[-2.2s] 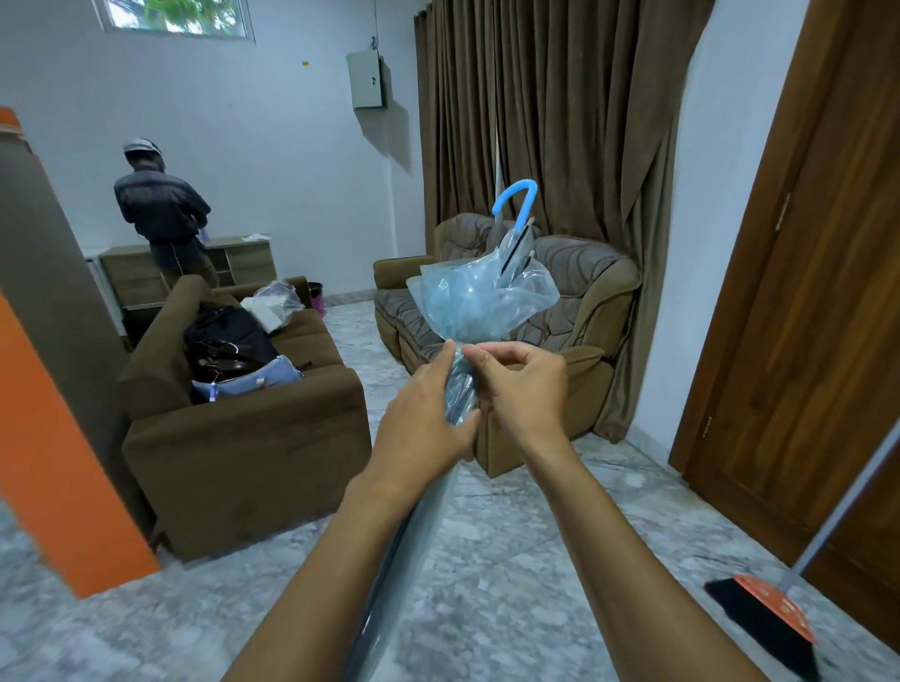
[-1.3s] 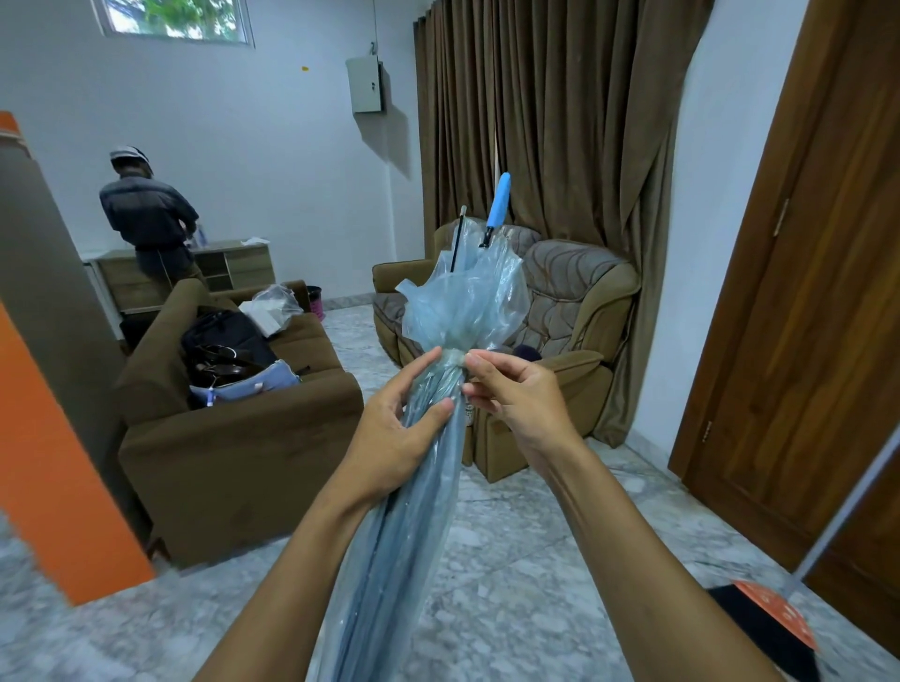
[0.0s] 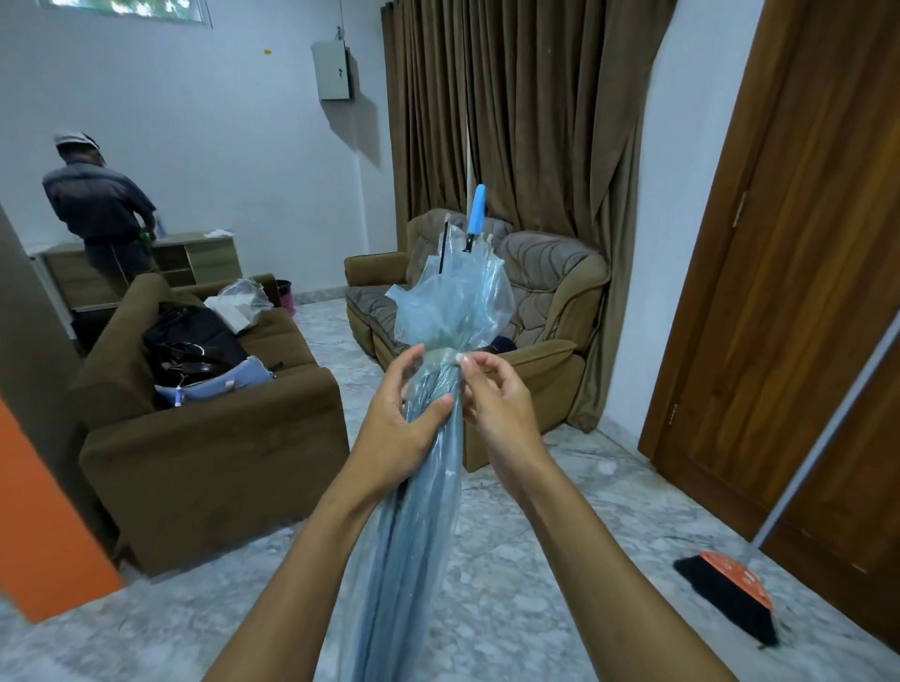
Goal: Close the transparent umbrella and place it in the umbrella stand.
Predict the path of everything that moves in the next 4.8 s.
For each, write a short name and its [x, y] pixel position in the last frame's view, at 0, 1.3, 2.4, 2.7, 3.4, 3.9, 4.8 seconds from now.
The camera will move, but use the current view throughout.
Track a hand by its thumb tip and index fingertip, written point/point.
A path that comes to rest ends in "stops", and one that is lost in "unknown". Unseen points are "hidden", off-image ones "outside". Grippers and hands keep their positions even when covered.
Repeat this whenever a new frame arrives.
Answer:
transparent umbrella with blue handle: [436, 436] outside outside outside outside outside outside
left hand: [455, 397]/[429, 345] outside outside unknown
right hand: [461, 360]/[458, 358] outside outside unknown

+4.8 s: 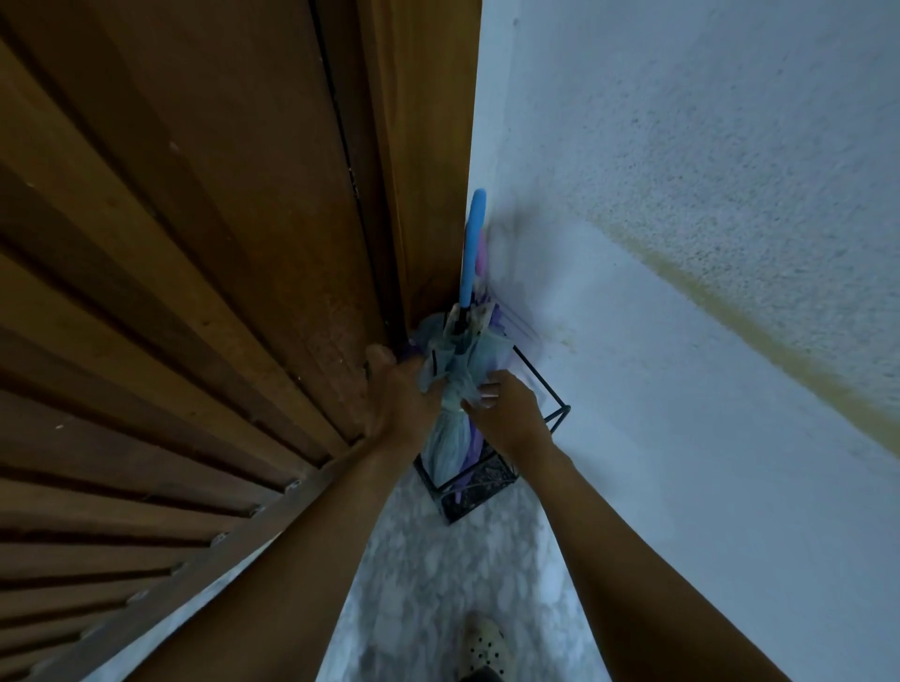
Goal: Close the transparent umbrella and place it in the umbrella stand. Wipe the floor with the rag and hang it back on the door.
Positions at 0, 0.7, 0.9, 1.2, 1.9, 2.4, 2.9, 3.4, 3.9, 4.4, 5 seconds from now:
transparent umbrella with blue handle: [454, 394] [458, 399] [460, 394] [457, 414] [455, 406] [436, 370] stops
left hand: [453, 376]/[431, 370] [433, 396]/[432, 395] [428, 394]/[425, 388] [430, 415]/[428, 415] [410, 387]/[407, 372] unknown
right hand: [462, 401]/[480, 381] [483, 384]/[481, 400] [482, 373]/[476, 380] [484, 398]/[480, 405] [479, 351]/[483, 333] unknown

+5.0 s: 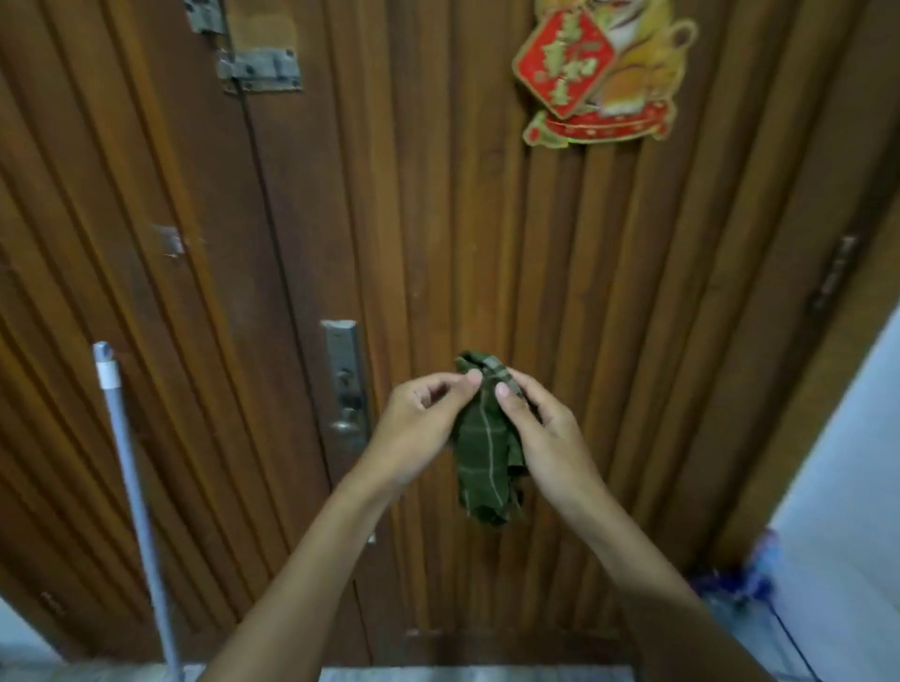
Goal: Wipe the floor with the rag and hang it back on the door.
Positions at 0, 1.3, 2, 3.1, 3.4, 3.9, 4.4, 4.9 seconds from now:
green plaid rag: [487, 439] outside outside outside outside outside [595, 681] outside
left hand: [476, 375]/[490, 389] outside outside outside outside outside outside outside
right hand: [496, 386]/[482, 367] outside outside outside outside outside outside/[604, 678] outside

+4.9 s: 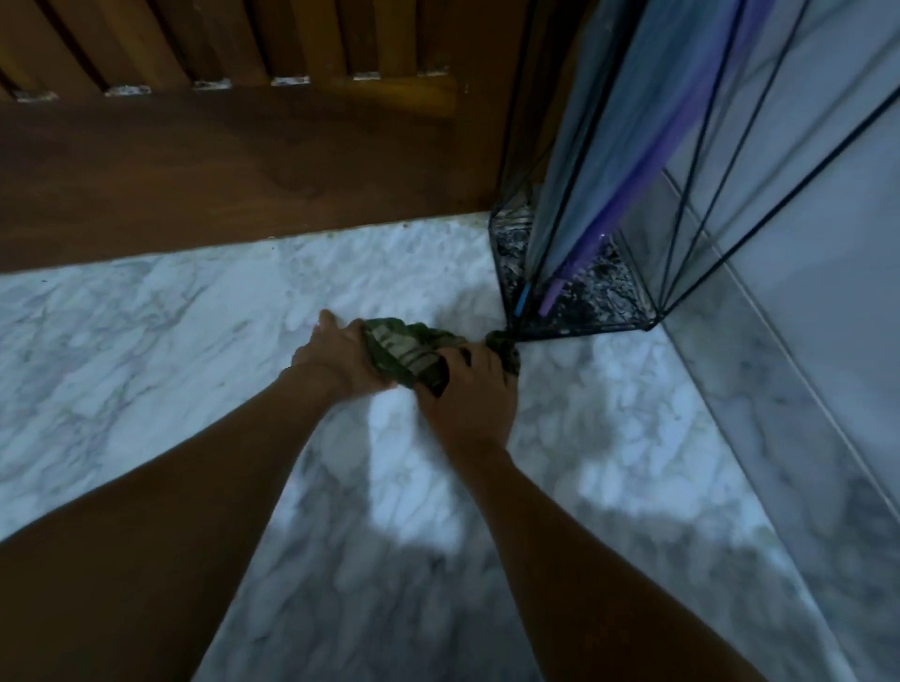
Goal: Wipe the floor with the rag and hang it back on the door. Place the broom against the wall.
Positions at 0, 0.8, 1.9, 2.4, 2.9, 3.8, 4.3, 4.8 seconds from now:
green plaid rag: [429, 353] [553, 379] hidden hidden hidden hidden hidden hidden
left hand: [419, 381]/[382, 342] [487, 411]/[457, 370] unknown
right hand: [423, 386]/[444, 369] [546, 409]/[569, 384] unknown

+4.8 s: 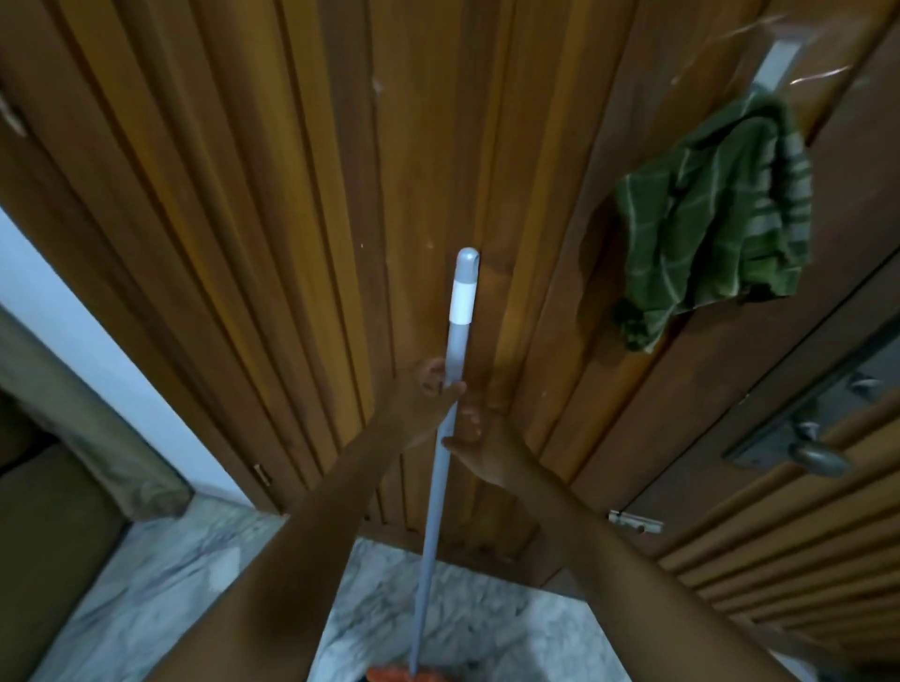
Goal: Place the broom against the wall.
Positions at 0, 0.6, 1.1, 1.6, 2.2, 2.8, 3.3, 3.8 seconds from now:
broom with gray handle and orange head: [440, 471] [462, 505] outside hidden hidden hidden hidden outside
left hand: [464, 385]/[455, 368] [510, 408]/[506, 410] outside unknown
right hand: [437, 442]/[452, 416] [462, 488]/[460, 472] outside unknown

